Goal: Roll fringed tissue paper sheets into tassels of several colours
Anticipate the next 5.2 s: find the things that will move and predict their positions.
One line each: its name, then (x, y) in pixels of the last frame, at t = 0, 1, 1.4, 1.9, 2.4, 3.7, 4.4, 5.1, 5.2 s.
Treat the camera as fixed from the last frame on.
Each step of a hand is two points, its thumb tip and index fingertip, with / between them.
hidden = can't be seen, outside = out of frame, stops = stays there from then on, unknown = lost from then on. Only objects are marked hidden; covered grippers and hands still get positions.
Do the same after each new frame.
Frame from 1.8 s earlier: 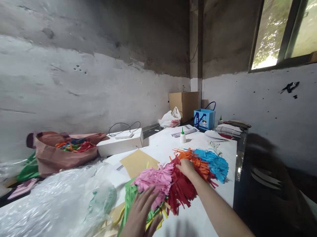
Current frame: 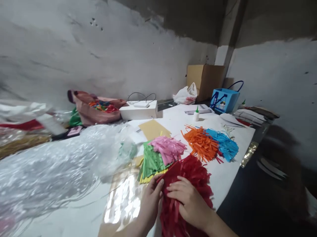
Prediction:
stack of red fringed tissue sheets: (186, 194) (185, 202) (185, 203) (186, 205) stops
left hand: (166, 180)/(164, 176) (163, 195)/(160, 185) (162, 197)/(158, 188) (163, 196)/(159, 189) (163, 197)/(159, 190) (163, 198)/(160, 193) (163, 199)/(161, 192) (160, 202)/(161, 195) (160, 202)/(161, 195)
right hand: (180, 202)/(166, 200) (172, 194)/(166, 196) (170, 199)/(167, 196) (171, 198)/(167, 202) (171, 193)/(171, 200) (175, 193)/(167, 191) (174, 191)/(173, 197) (167, 208)/(156, 194) (168, 206)/(156, 193)

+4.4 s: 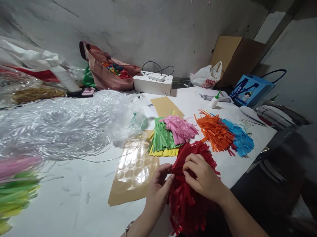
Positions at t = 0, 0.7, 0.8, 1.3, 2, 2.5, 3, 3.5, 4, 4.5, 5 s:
stack of red fringed tissue sheets: (193, 184) (193, 184) (193, 184) (192, 184) (193, 176) (183, 159) (182, 125) stops
red fringed tissue sheet: hidden hidden hidden hidden hidden (243, 180) (289, 210) (227, 217) (186, 225) (83, 219) (109, 210)
left hand: (173, 174)/(171, 167) (170, 176)/(172, 171) (171, 177)/(173, 171) (170, 177)/(174, 168) (178, 189)/(189, 192) (169, 134)/(163, 134) (185, 107)/(180, 100) outside/(236, 199) outside (1, 225)/(37, 205) outside
right hand: (186, 170)/(185, 175) (178, 184)/(169, 169) (179, 182)/(170, 168) (185, 169)/(178, 170) (211, 156)/(202, 153) (269, 177)/(262, 175) outside/(309, 214) outside/(237, 230) (221, 205)/(197, 203) outside outside

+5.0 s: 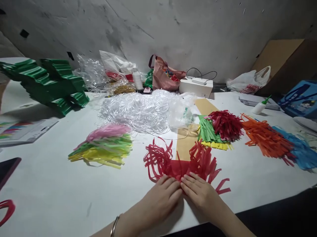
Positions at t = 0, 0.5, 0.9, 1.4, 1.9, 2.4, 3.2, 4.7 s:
red fringed tissue sheet: (178, 169) (180, 174) (187, 174) (184, 182) (188, 183) (185, 182) (185, 174) (184, 176)
left hand: (178, 201)/(183, 193) (151, 181)/(156, 172) (186, 195)/(192, 186) (161, 201)/(169, 199) (177, 194)/(184, 193) (170, 184)/(174, 184) (174, 170)/(172, 178) (171, 191)/(177, 186)
right hand: (188, 190)/(180, 186) (203, 190)/(192, 185) (205, 192)/(196, 186) (204, 196)/(193, 191) (193, 210)/(193, 192) (199, 190)/(191, 187) (198, 176)/(200, 183) (197, 182)/(189, 178)

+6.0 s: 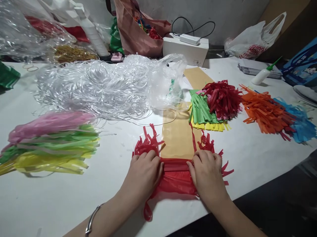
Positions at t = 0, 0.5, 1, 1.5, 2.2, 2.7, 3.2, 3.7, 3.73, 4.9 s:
red fringed tissue sheet: (175, 167) (173, 168) (175, 170) (177, 168) (174, 168) (173, 166) (177, 165) (176, 164) (175, 164) (179, 142)
left hand: (161, 162)/(157, 170) (164, 168)/(169, 169) (163, 174)/(167, 175) (160, 169)/(162, 173) (165, 170)/(171, 173) (167, 169)/(170, 173) (166, 164)/(164, 173) (170, 166)/(167, 174) (170, 165)/(167, 173) (170, 183)/(177, 180)
right hand: (192, 159)/(192, 163) (181, 168)/(179, 174) (193, 173)/(184, 172) (197, 170)/(193, 172) (184, 172)/(178, 174) (179, 168)/(178, 175) (190, 164)/(188, 167) (185, 168)/(180, 170) (184, 168)/(179, 170) (185, 138)/(184, 143)

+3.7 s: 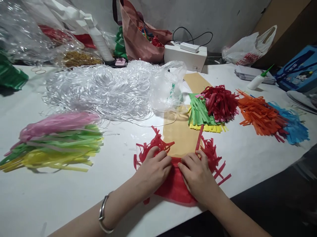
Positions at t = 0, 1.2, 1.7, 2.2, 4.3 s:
red fringed tissue sheet: (175, 163) (179, 142) (229, 121) outside hidden
red fringed tissue sheet: (175, 186) (175, 186) (175, 186) (181, 176) (204, 124)
left hand: (170, 164)/(167, 171) (170, 181)/(177, 178) (164, 177)/(171, 157) (164, 185)/(175, 181) (172, 97)/(170, 93)
right hand: (184, 167)/(179, 168) (184, 138)/(184, 143) (237, 116)/(232, 117) (277, 187)/(254, 175) unknown

